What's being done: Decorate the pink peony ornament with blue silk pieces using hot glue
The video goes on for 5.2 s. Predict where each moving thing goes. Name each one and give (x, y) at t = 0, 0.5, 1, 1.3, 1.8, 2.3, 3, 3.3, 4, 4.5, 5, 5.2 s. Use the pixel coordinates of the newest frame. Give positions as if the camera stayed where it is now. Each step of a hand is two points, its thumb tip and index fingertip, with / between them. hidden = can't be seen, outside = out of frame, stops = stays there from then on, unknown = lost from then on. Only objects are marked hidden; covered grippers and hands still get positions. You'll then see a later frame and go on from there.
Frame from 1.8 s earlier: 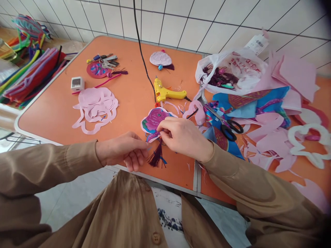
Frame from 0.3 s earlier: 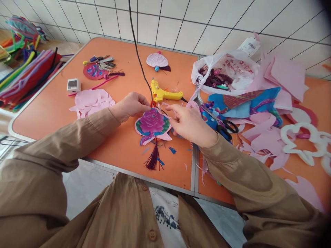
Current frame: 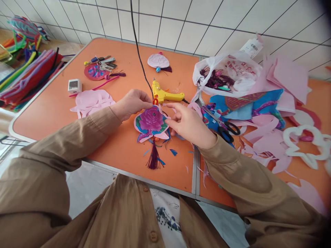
pink peony ornament with tassel: (152, 121) (155, 117) (157, 116) (157, 115) (158, 120) (158, 119) (158, 119) (158, 119) (158, 119) (155, 121) (152, 123) (152, 121)
small purple and blue silk piece: (143, 138) (143, 138) (143, 138) (145, 139) (152, 133) (161, 125) (164, 124) (163, 124) (165, 140) (166, 139) (168, 139) (169, 137)
left hand: (152, 106)/(151, 106) (155, 94)/(151, 100) (135, 136)/(129, 134) (141, 144)/(141, 143) (145, 132)/(137, 138) (158, 123)/(151, 130) (164, 118)/(158, 123) (162, 118)/(156, 124) (144, 108)/(146, 105) (149, 108)/(150, 104) (154, 112)/(152, 112) (153, 113)/(149, 113)
right hand: (166, 120)/(163, 107) (161, 119)/(168, 122) (162, 118)/(171, 120) (163, 117)/(171, 121) (160, 119)/(169, 125) (162, 126)/(160, 124) (160, 121)/(167, 128) (160, 127)/(166, 128) (167, 138)/(173, 144) (167, 138)/(175, 144) (167, 137)/(173, 142) (169, 136)/(175, 140)

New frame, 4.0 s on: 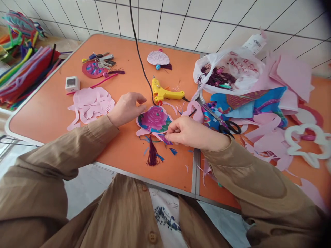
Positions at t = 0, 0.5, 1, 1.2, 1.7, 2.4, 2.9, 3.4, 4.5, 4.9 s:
pink peony ornament with tassel: (154, 121) (154, 120) (151, 123) (151, 122) (151, 115) stops
small purple and blue silk piece: (164, 139) (165, 138) (168, 138) (169, 136) (170, 132) (164, 128) (164, 126) (163, 126) (162, 126) (162, 139)
left hand: (144, 107)/(145, 103) (148, 106)/(150, 103) (154, 111)/(152, 111) (153, 111)/(148, 111) (150, 106)/(149, 106) (149, 105)/(151, 108) stops
right hand: (167, 137)/(172, 143) (167, 137)/(175, 143) (167, 136)/(172, 141) (169, 135)/(175, 139) (168, 130)/(174, 135) (163, 129)/(169, 131) (162, 127)/(169, 130) (157, 127)/(168, 126) (164, 130)/(169, 137) (170, 139)/(173, 146)

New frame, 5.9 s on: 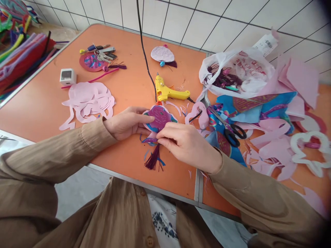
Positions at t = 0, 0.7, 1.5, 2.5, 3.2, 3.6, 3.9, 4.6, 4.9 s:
left hand: (158, 120)/(161, 117) (155, 121)/(159, 118) (158, 133)/(164, 118) (155, 136)/(163, 118) (159, 126)/(163, 118) (159, 128)/(161, 117) (159, 130)/(161, 118) (158, 137)/(161, 120) (159, 134)/(159, 116)
right hand: (158, 137)/(155, 142) (158, 136)/(154, 139) (158, 135)/(156, 136) (163, 135)/(155, 139) (170, 132)/(160, 137) (165, 138)/(155, 143) (165, 137)/(154, 141) (165, 136)/(155, 142) (168, 130)/(158, 135)

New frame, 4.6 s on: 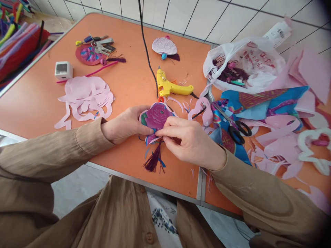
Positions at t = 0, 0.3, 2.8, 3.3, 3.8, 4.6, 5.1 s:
pink peony ornament with tassel: (158, 117) (158, 114) (157, 112) (158, 110) stops
small purple and blue silk piece: (151, 138) (152, 135) (150, 130) (151, 129) (152, 130) (155, 130) (155, 129)
black-handled scissors: (232, 123) (232, 123) hidden (237, 145) (194, 152) (181, 151) (179, 151)
left hand: (159, 134)/(162, 117) (160, 131)/(161, 112) (161, 126)/(154, 111) (160, 125)/(156, 112) (158, 122)/(158, 113) stops
right hand: (166, 133)/(156, 140) (170, 127)/(159, 133) unknown

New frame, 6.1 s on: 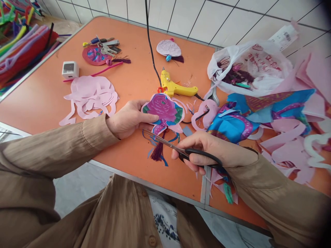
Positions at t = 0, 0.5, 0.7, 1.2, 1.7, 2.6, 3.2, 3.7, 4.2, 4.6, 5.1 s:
pink peony ornament with tassel: (163, 110) (162, 110) (162, 110) (162, 111) (163, 110) (164, 111) (180, 114) stops
black-handled scissors: (182, 152) (184, 153) (184, 154) (183, 153) (182, 153) (206, 190) (245, 143) (273, 108) (315, 95) outside outside
blue patterned silk fabric: (248, 115) (248, 115) (248, 115) (248, 115) (248, 115) (248, 115) (248, 115) (277, 138) (326, 139) outside outside
left hand: (165, 120)/(164, 111) (164, 121)/(163, 112) (165, 121)/(162, 113) (165, 121)/(162, 113) (165, 121)/(162, 113) (154, 118)/(155, 116) (148, 98)/(144, 92) (205, 104)/(194, 104) (229, 94)/(227, 98) (251, 107)/(252, 97) (242, 125)/(253, 130)
right hand: (183, 162)/(173, 160) (190, 165)/(175, 161) (192, 165)/(177, 163) (190, 162)/(176, 163) (186, 164)/(174, 163) (219, 201)/(208, 202) unknown

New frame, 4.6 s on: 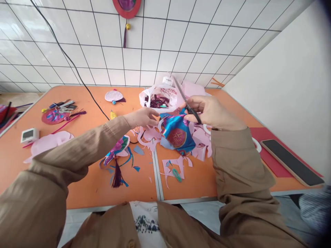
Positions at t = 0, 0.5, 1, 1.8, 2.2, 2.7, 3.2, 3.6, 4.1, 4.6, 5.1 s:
black-handled scissors: (187, 105) (190, 103) (175, 114) (189, 94) (197, 91) (189, 95) (182, 116) (174, 129) (172, 133) (171, 135) (169, 137)
blue patterned silk fabric: (176, 132) (176, 132) (174, 141) (177, 130) (176, 134) (172, 135) (166, 132) stops
left hand: (159, 126)/(162, 119) (161, 136)/(170, 137) (158, 143)/(169, 137) (168, 146)/(176, 142) (173, 116)/(170, 118) (167, 111)/(168, 115) (151, 108)/(151, 110) (151, 109)/(149, 112) (153, 109)/(147, 118) (152, 113)/(148, 123) (152, 114)/(148, 125)
right hand: (182, 120)/(180, 110) (186, 117)/(185, 111) (169, 119)/(170, 114) (177, 101)/(181, 97) (181, 93)/(191, 93) (173, 102)/(181, 97) (193, 122)/(176, 123) (183, 133)/(172, 138) (177, 139)/(168, 140) (172, 142)/(167, 143) (171, 146)/(168, 147)

